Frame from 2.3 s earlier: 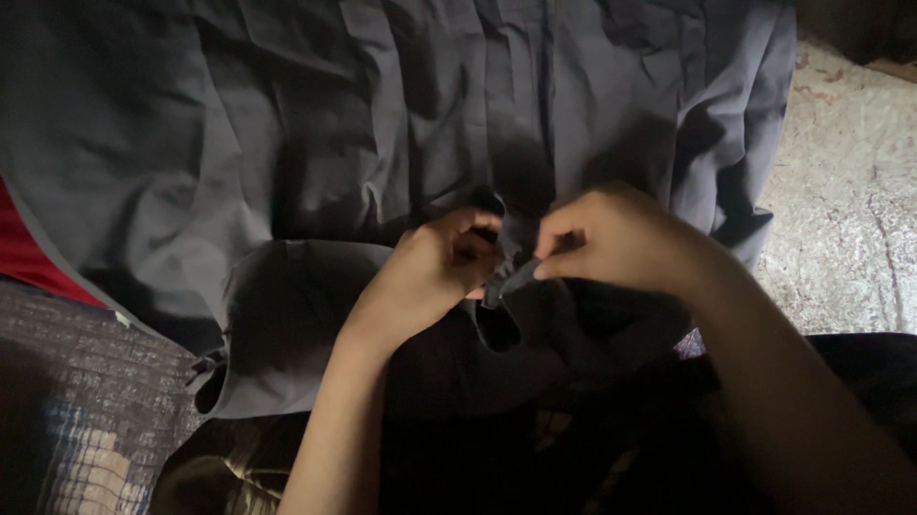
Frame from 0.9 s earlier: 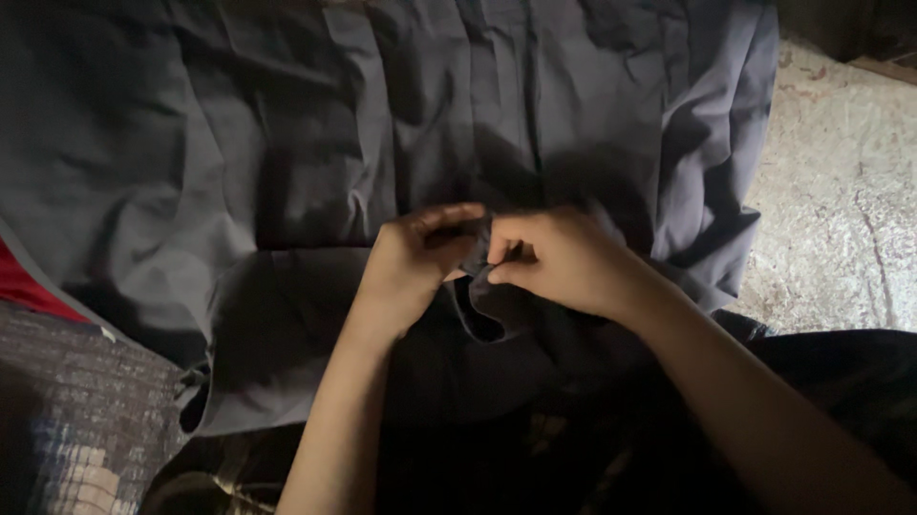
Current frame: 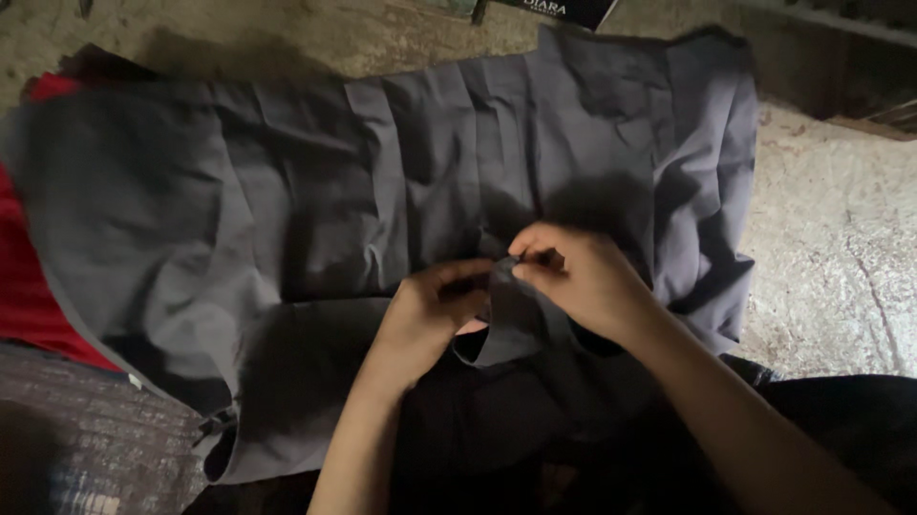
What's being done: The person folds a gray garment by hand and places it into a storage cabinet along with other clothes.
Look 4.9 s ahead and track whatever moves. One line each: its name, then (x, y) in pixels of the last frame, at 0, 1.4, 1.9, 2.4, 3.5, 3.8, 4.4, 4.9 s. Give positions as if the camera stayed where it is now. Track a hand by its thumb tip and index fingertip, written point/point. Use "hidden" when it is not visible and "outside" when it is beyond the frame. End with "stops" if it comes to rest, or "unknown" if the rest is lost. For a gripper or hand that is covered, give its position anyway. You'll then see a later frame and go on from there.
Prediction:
gray pleated skirt: (415, 250) (406, 252) (406, 250) (408, 248) (413, 247) (413, 246) (412, 251) (455, 257)
left hand: (484, 298)/(492, 268) (477, 301)/(491, 261) (473, 305)/(498, 259) (478, 305)/(502, 269) (488, 294)/(503, 258) (490, 292)/(504, 259) (495, 294)/(498, 247) (503, 307)/(497, 236)
right hand: (517, 271)/(513, 252) (509, 294)/(506, 280) (531, 260)/(530, 250) (516, 283)/(515, 273) (521, 285)/(519, 272) (515, 297)/(513, 282) (508, 285)/(508, 264) (524, 306)/(506, 247)

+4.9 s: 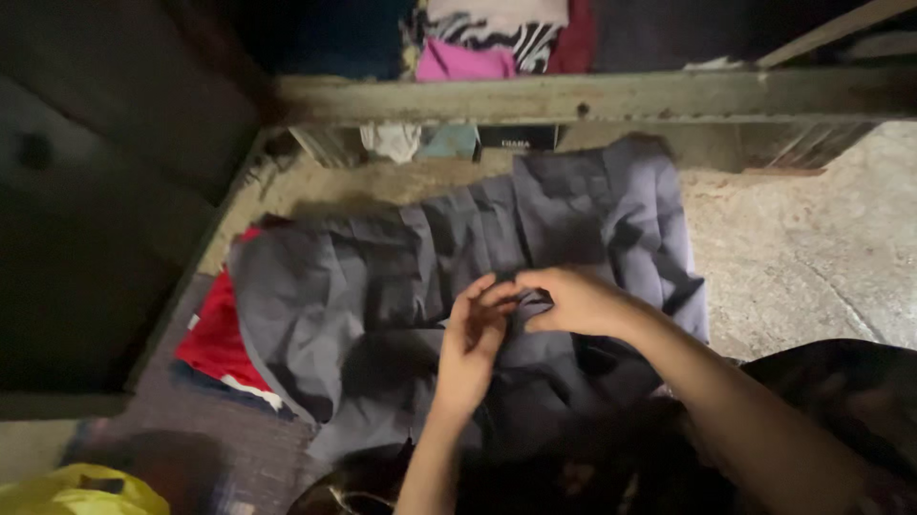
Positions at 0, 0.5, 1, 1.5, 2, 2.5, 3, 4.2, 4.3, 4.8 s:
gray pleated skirt: (473, 293) (501, 328) (496, 334) (471, 320) (451, 139) hidden hidden hidden hidden hidden
left hand: (501, 320)/(495, 274) (399, 371)/(460, 333) (357, 482)/(355, 446) (383, 429)/(367, 389) (103, 192)/(85, 147) unknown
right hand: (529, 332)/(513, 290) (602, 290)/(587, 263) (620, 255)/(603, 234) (627, 216)/(618, 193) outside unknown

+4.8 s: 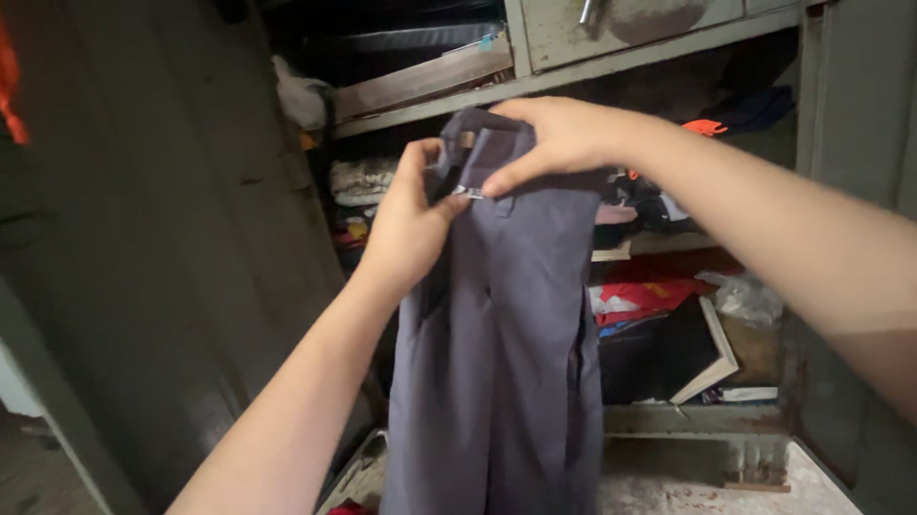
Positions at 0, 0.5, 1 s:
left hand: (466, 196)/(442, 148) (461, 185)/(438, 154) (565, 299)/(564, 301)
right hand: (488, 196)/(483, 117) (488, 153)/(489, 127) (492, 175)/(479, 146)

